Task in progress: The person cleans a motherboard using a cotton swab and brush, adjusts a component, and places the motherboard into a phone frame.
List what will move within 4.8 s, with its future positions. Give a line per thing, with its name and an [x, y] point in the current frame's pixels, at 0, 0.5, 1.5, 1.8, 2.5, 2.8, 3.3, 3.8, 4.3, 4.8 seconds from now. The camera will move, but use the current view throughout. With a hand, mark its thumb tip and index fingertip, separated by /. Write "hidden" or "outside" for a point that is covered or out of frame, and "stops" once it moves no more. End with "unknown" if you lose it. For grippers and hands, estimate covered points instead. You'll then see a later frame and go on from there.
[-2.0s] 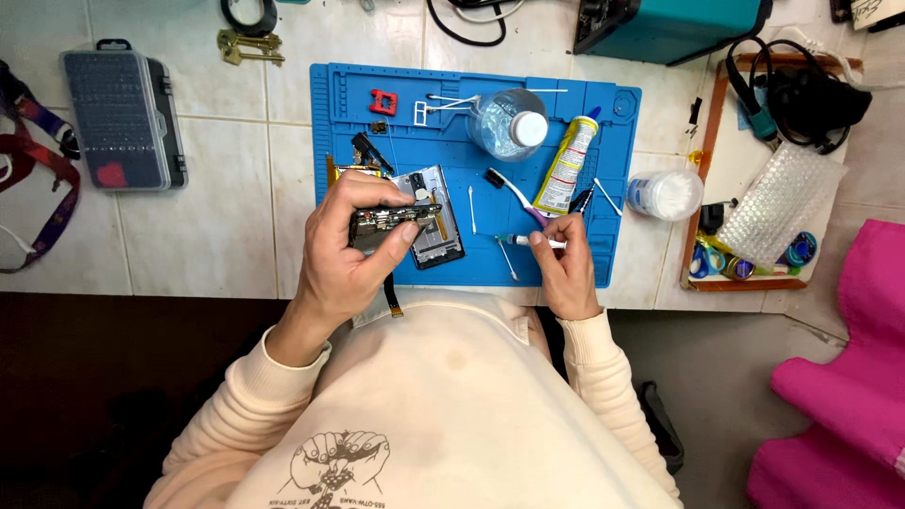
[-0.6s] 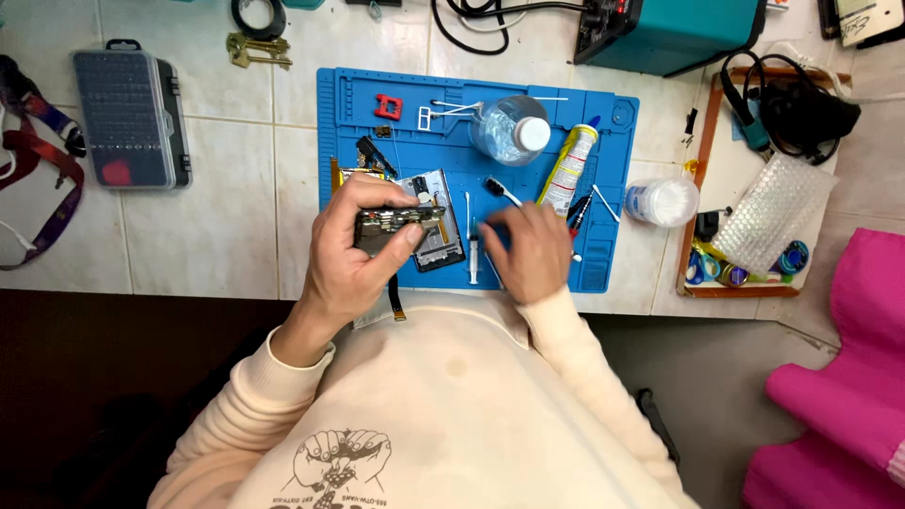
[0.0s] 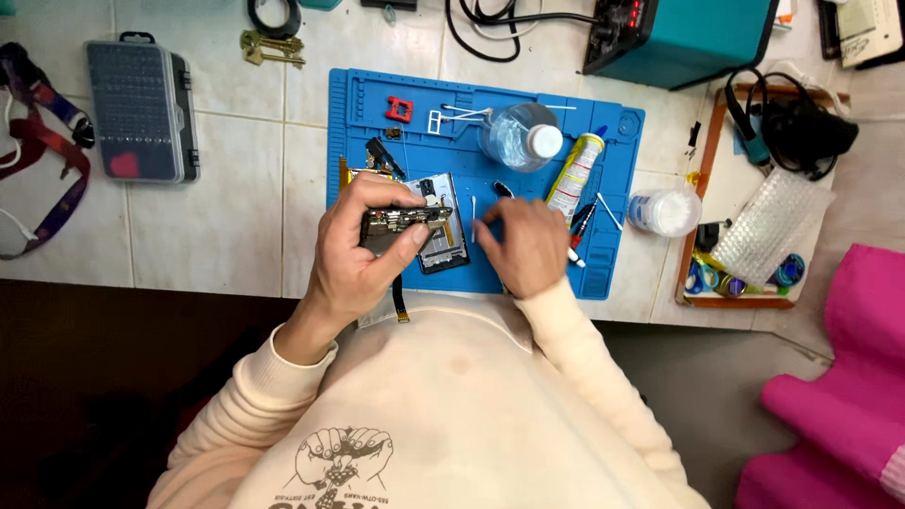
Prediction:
opened phone frame with ribbon cable: [397, 230] [390, 231] [439, 269] [443, 262] [445, 260] [440, 261] [447, 260] [444, 261] [445, 264] [438, 260]
green phone motherboard: [406, 218] [398, 218] [451, 259] [454, 251] [455, 249] [448, 249] [455, 250] [453, 252] [453, 256] [447, 246]
white cotton swab: [474, 218] [474, 218] [561, 253] [524, 231] [514, 235] [514, 242] [520, 244] [514, 248] [512, 250] [550, 244]
left hand: [416, 225]/[411, 201] [412, 226]/[404, 203] [461, 268]/[467, 242] [464, 267]/[470, 235] [469, 263]/[474, 232] [465, 265]/[472, 235] [467, 266]/[477, 240] [461, 265]/[471, 240] [464, 270]/[475, 245] [452, 262]/[461, 229]
right hand: [479, 225]/[491, 224] [474, 219]/[495, 222] [539, 263]/[554, 243] [500, 236]/[510, 222] [491, 234]/[504, 238] [494, 236]/[498, 244] [497, 242]/[505, 250] [496, 243]/[504, 254] [492, 238]/[518, 263] [538, 234]/[529, 269]

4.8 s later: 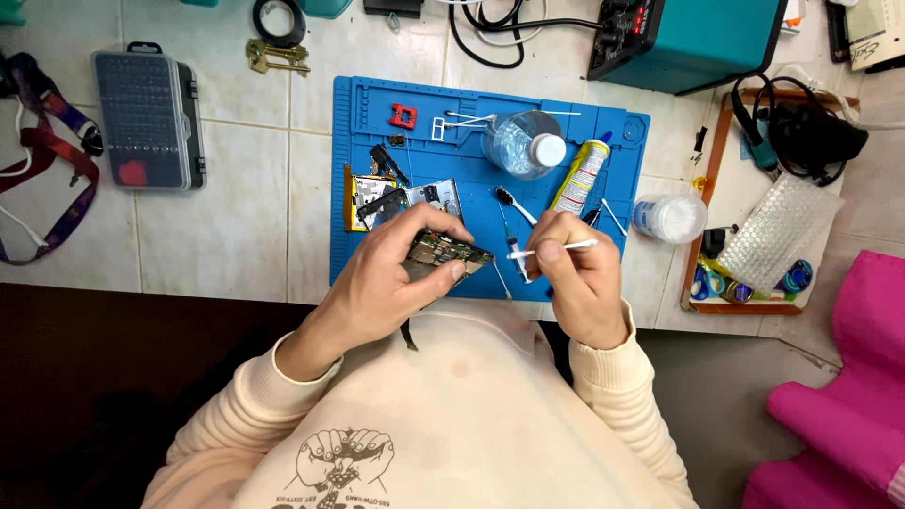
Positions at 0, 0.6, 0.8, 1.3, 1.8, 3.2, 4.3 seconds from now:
opened phone frame with ribbon cable: [441, 264] [440, 271] [436, 260] [432, 263] [435, 271] [471, 285] [479, 273]
green phone motherboard: [450, 250] [450, 261] [445, 250] [440, 252] [444, 259] [479, 273] [488, 262]
white cotton swab: [553, 249] [517, 255] [496, 252] [474, 287] [454, 343] [561, 317] [576, 288]
left hand: [455, 266]/[464, 234] [462, 273]/[466, 248] [460, 265]/[465, 237] [449, 268]/[456, 239] [461, 274]/[466, 245] [492, 286]/[497, 260] [502, 279]/[505, 252]
right hand: [541, 239]/[532, 274] [510, 258]/[506, 247] [511, 251]/[500, 249] [513, 247]/[510, 254] [484, 274]/[503, 277] [524, 264]/[546, 273] [526, 254]/[550, 263]

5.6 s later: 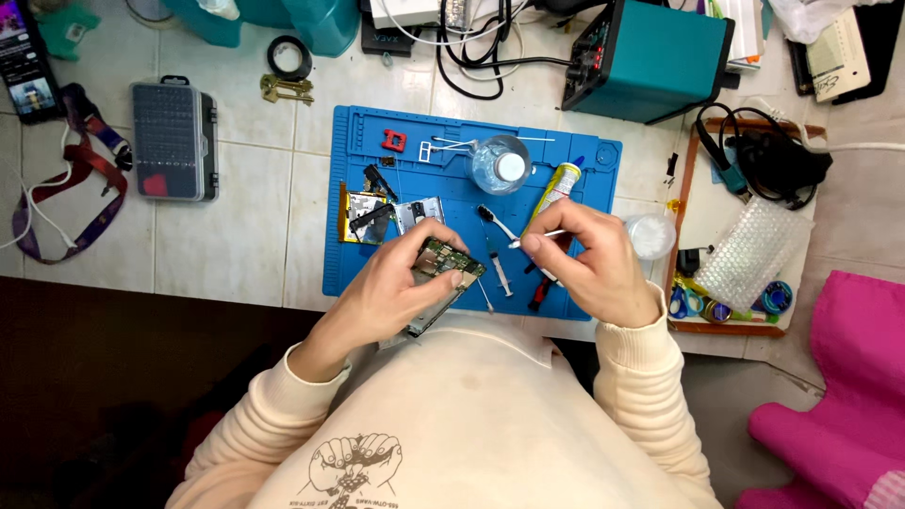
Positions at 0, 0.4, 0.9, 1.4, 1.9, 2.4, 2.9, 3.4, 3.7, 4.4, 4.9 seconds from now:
opened phone frame with ribbon cable: [437, 286] [448, 286] [429, 267] [429, 267] [433, 271] stops
green phone motherboard: [448, 262] [458, 262] [435, 242] [435, 244] [439, 245] [444, 247] stops
white cotton swab: [537, 238] [532, 258] [501, 250] [487, 254] stops
purple and white toothbrush: [512, 236] [512, 236] [512, 236] [520, 241] [543, 252] [531, 249] [532, 250] [532, 251] [530, 255] [532, 253] [536, 244]
left hand: [454, 283]/[458, 253] [467, 273]/[470, 245] [446, 251]/[445, 225] [440, 253]/[440, 227] [444, 256]/[445, 229] stops
right hand: [525, 236]/[528, 245] [521, 256]/[519, 259] [484, 252]/[490, 247] [523, 249]/[528, 239] [537, 264]/[554, 256] [540, 262]/[535, 259] [543, 262]/[536, 264] [542, 261]/[538, 267] [542, 267]/[538, 273] [541, 263]/[539, 266] [540, 257]/[540, 254]

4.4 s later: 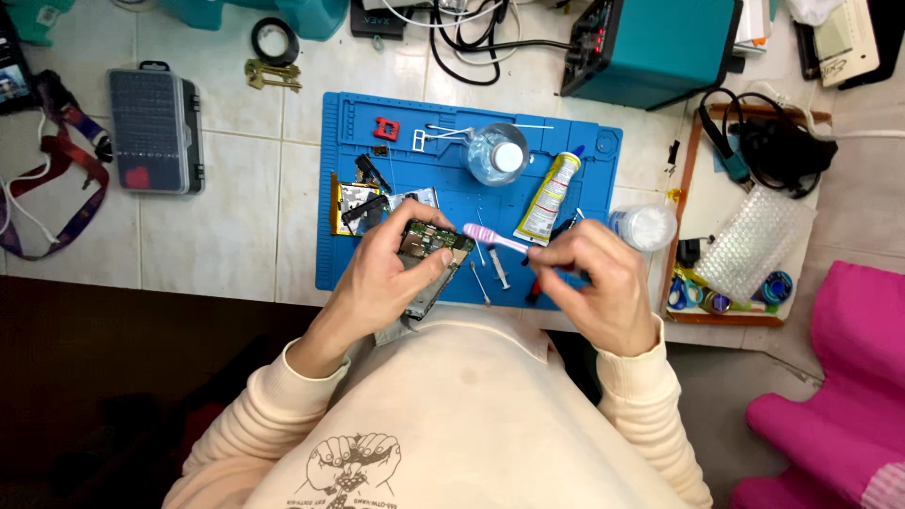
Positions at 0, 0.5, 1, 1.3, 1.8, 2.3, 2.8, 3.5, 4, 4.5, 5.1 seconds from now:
opened phone frame with ribbon cable: [428, 270] [428, 271] [417, 263] [419, 262] [438, 250] [445, 274] [435, 287] [452, 297] stops
green phone motherboard: [437, 242] [436, 243] [421, 227] [424, 226] [436, 209] [439, 223] [430, 237] [460, 253] [463, 250] [469, 267] [467, 262]
purple and white toothbrush: [525, 249] [529, 239] [511, 243] [506, 233] [501, 239] [496, 247] hidden hidden hidden hidden hidden
left hand: [443, 250]/[441, 221] [442, 249]/[440, 219] [433, 234]/[426, 206] [436, 237]/[431, 205] [400, 205]/[439, 178] [357, 211]/[464, 171] [360, 216]/[467, 188] [419, 240]/[491, 220] [415, 238]/[491, 223] [399, 252]/[496, 224] [410, 247]/[503, 229]
right hand: [535, 258]/[532, 260] [534, 251]/[534, 248] [518, 260]/[524, 257] [513, 255]/[515, 245] [471, 283]/[469, 261] [484, 295]/[480, 283] [477, 304]/[489, 295] [461, 274]/[474, 225] [465, 269]/[477, 217] [475, 293]/[494, 275] [475, 288]/[488, 241]

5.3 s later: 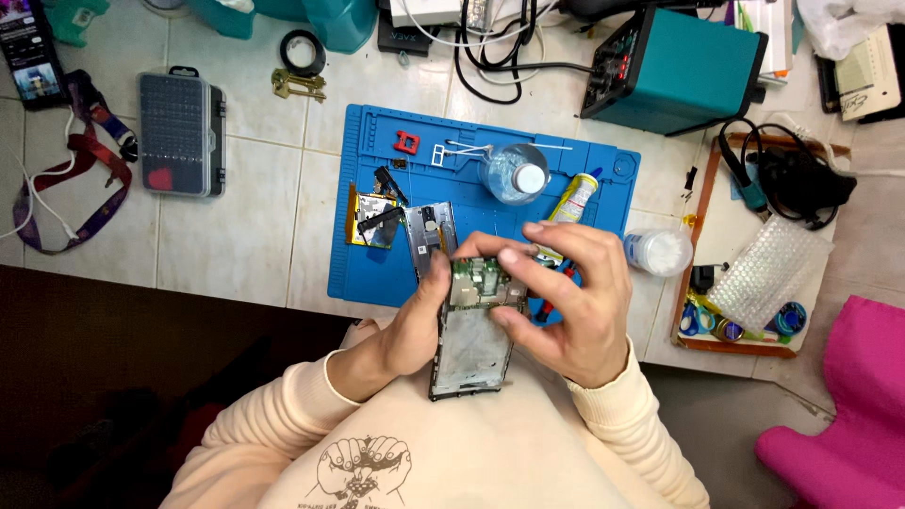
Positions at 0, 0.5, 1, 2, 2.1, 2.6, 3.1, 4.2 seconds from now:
opened phone frame with ribbon cable: [477, 327] [486, 324] [480, 321] [488, 325] [487, 322] [486, 313] stops
green phone motherboard: [488, 283] [496, 285] [492, 286] [495, 273] [494, 274] [490, 264] [495, 264] [490, 257]
left hand: [432, 255]/[517, 255] [449, 257]/[523, 258] [434, 253]/[524, 245] [456, 248]/[510, 247] [484, 274]/[511, 247] [499, 289]/[536, 245] [508, 299]/[530, 228] [468, 255]/[502, 202]
right hand: [492, 313]/[502, 256] [495, 299]/[509, 252] [496, 308]/[519, 298] [496, 300]/[502, 244] [499, 299]/[505, 244] [534, 335]/[536, 248] [522, 327]/[534, 291] [497, 325]/[520, 289]

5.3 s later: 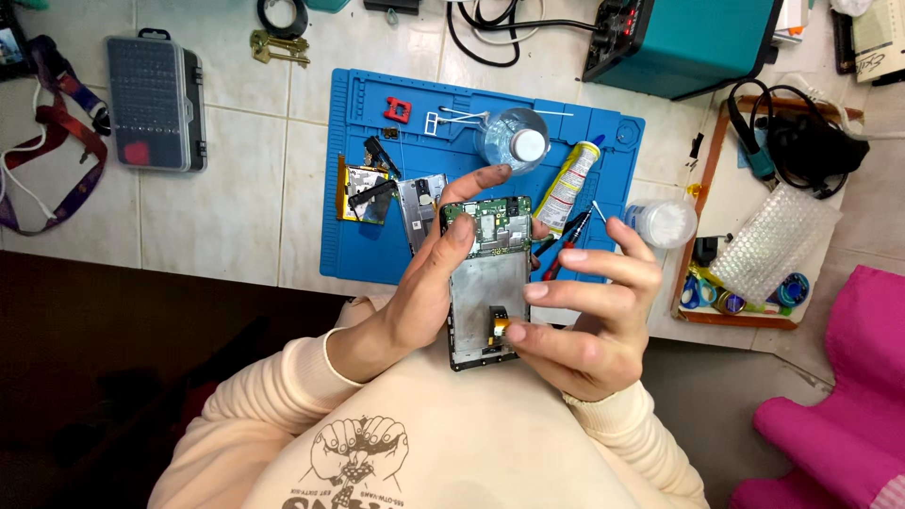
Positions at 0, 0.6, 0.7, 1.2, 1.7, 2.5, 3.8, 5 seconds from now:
opened phone frame with ribbon cable: [486, 283] [491, 295] [492, 293] [494, 291] [496, 295] [496, 297] [501, 301] [500, 286]
green phone motherboard: [488, 226] [494, 253] [495, 250] [497, 247] [505, 248] [511, 245] [518, 248] [510, 234]
left hand: [463, 218]/[505, 176] [451, 273]/[506, 192] [452, 266]/[510, 191] [456, 254]/[515, 191] [462, 242]/[527, 194] [473, 225]/[523, 174] [498, 226]/[543, 176] [472, 222]/[529, 176]
right hand: [516, 326]/[516, 334] [508, 289]/[516, 287] [505, 280]/[519, 279] [503, 286]/[551, 239] [507, 281]/[552, 224] [505, 272]/[527, 253] [518, 267]/[545, 246] [491, 277]/[511, 273]

